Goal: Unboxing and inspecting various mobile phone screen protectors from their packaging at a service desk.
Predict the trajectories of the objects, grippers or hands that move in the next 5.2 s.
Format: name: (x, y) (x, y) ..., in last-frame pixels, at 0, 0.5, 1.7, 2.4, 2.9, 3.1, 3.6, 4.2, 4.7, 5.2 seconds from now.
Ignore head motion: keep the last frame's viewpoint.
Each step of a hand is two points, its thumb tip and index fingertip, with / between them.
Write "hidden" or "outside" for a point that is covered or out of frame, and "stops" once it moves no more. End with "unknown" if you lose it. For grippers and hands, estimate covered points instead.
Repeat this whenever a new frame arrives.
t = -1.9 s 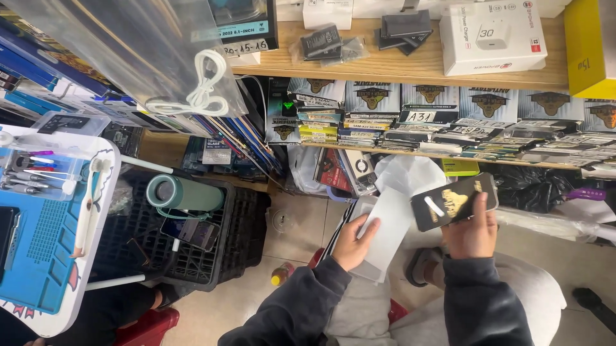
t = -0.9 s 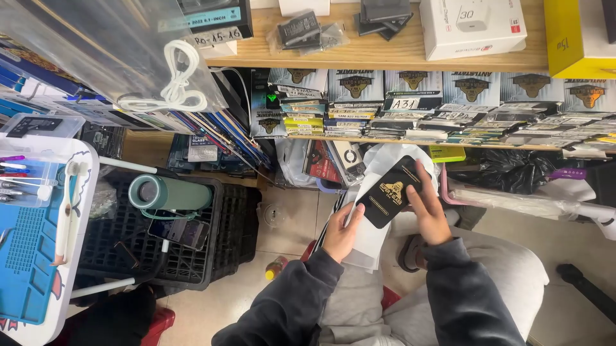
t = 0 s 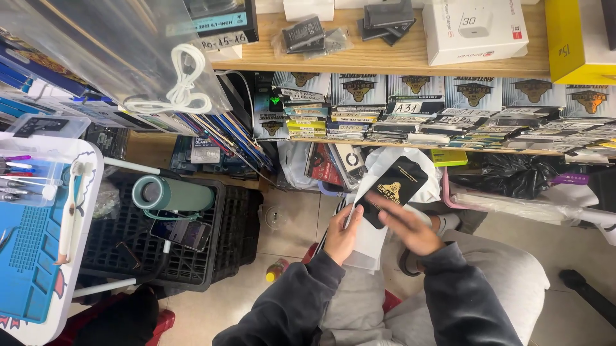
black screen protector with gold logo: (392, 191) (385, 187) (388, 191) (393, 196) (392, 196) (392, 196) (391, 196) (380, 186) (390, 194) (398, 200)
right hand: (377, 212)/(364, 197) (372, 224)/(358, 210) (380, 219)/(368, 200) (399, 198)/(401, 173) (388, 205)/(384, 181) (398, 198)/(410, 167) (402, 198)/(413, 171) (380, 215)/(370, 194) (410, 194)/(419, 168) (421, 188)/(449, 168)

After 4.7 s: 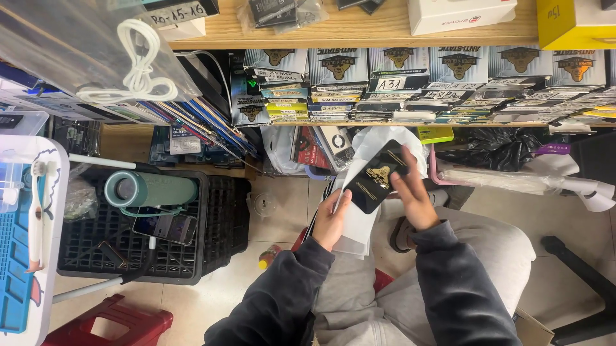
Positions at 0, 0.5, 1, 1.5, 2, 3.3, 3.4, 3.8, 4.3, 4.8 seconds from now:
black screen protector with gold logo: (377, 177) (386, 182) (374, 194) (407, 161) (412, 159) (384, 180) (377, 186) (370, 187) hidden hidden
white protector sleeve: (359, 219) (365, 223) (363, 233) (367, 227) (371, 227) (369, 225) (368, 227) (366, 226) (364, 223) (370, 222)
stack of white sleeved screen protectors: (346, 243) (347, 245) (344, 190) (345, 191) (349, 192) (345, 191) (344, 192) (343, 191) (343, 188) (347, 188)
left hand: (352, 190)/(361, 188) (357, 195)/(364, 194) (360, 196)/(368, 200) (369, 203)/(367, 206) (371, 206)/(370, 208) (369, 202)/(369, 209) (369, 202)/(369, 210) (366, 202)/(366, 211) (360, 201)/(362, 210) (367, 203)/(367, 202)
right hand: (397, 175)/(406, 148) (409, 168)/(436, 146) (377, 182)/(372, 175) (421, 163)/(418, 162) (427, 162)/(424, 158) (389, 173)/(385, 165) (377, 177)/(374, 170) (383, 183)/(381, 174) (371, 197)/(368, 190) (374, 201)/(377, 174)

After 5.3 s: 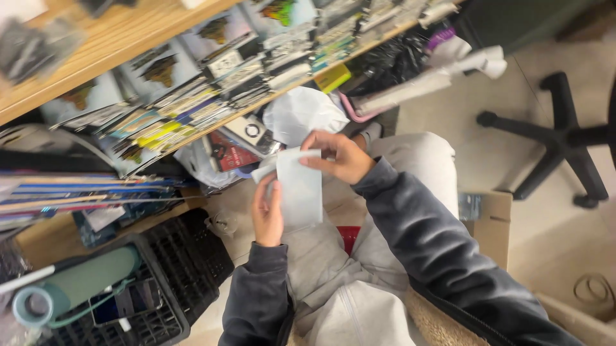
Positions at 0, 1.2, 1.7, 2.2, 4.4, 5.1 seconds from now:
white protector sleeve: (300, 187) (457, 244) stops
stack of white sleeved screen protectors: (269, 175) (297, 205) (285, 199) (293, 194) (281, 180) (282, 195)
right hand: (302, 162)/(302, 154) (458, 248)/(457, 243) (474, 250)/(469, 239) (503, 145)/(496, 136) (311, 141)/(314, 142) (300, 158)/(297, 155)

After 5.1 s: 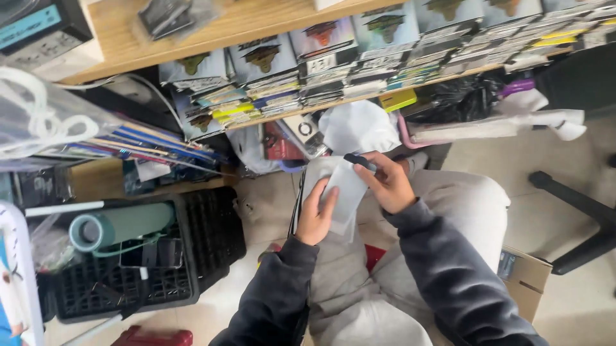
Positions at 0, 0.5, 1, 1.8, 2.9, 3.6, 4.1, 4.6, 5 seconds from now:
white protector sleeve: (478, 297) (478, 297) (478, 297) (478, 297) (461, 286) (505, 324) (480, 285) hidden hidden
stack of white sleeved screen protectors: (329, 197) (328, 189) (365, 209) (404, 228) (360, 230) (445, 217) (506, 277) (512, 263) (497, 258)
screen protector in translucent sleeve: (345, 192) (365, 188) (384, 229) hidden hidden hidden hidden hidden hidden
black anti-static glass retail box: hidden hidden hidden hidden hidden hidden outside (474, 291) (461, 286)
left hand: (336, 186)/(340, 180) (324, 182)/(323, 170) (377, 199)/(366, 188) (408, 213)/(414, 212) (366, 217)/(358, 212) (445, 218)/(445, 179) (523, 292)/(516, 242) (527, 285)/(518, 263) (511, 280)/(497, 252)
right hand: (356, 167)/(354, 163) (388, 164)/(384, 157) (403, 200)/(408, 194) (531, 256)/(522, 248) (448, 284)/(479, 298) (503, 311)/(505, 314) (498, 308)/(482, 302) (459, 293)/(482, 310) (437, 289)/(470, 295)

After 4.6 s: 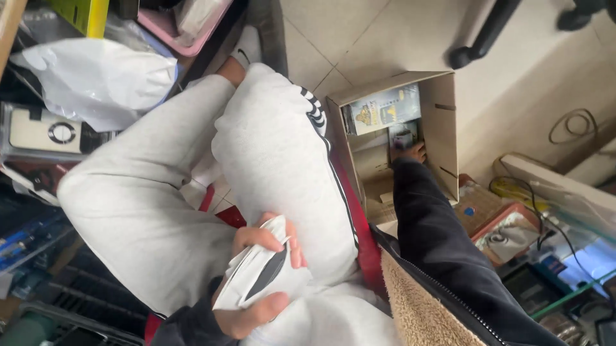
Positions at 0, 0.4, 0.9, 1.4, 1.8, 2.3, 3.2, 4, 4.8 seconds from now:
stack of white sleeved screen protectors: (260, 269) (242, 270) (192, 281) (34, 301) (1, 309) (6, 295) outside hidden hidden
black anti-static glass retail box: (403, 137) (384, 147) (453, 137) outside outside outside (65, 343) outside outside
left hand: (285, 295)/(278, 253) (255, 310)/(252, 244) (166, 266)/(173, 207) outside outside outside outside outside outside
right hand: (396, 143)/(425, 142) (370, 159)/(405, 140) (450, 151)/(466, 107) (176, 333)/(133, 263) (155, 335)/(111, 265) (162, 321)/(138, 249) (121, 296)/(118, 242) outside/(78, 344) outside/(87, 340)

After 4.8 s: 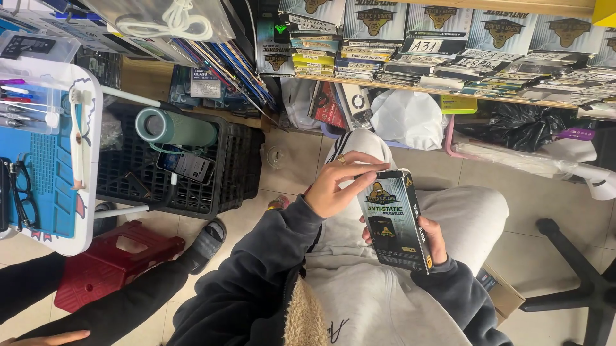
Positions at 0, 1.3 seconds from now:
black anti-static glass retail box: (395, 221) (477, 291)
left hand: (372, 174)/(387, 165) (366, 161)/(374, 150)
right hand: (422, 211)/(371, 207) (459, 300)/(492, 295)

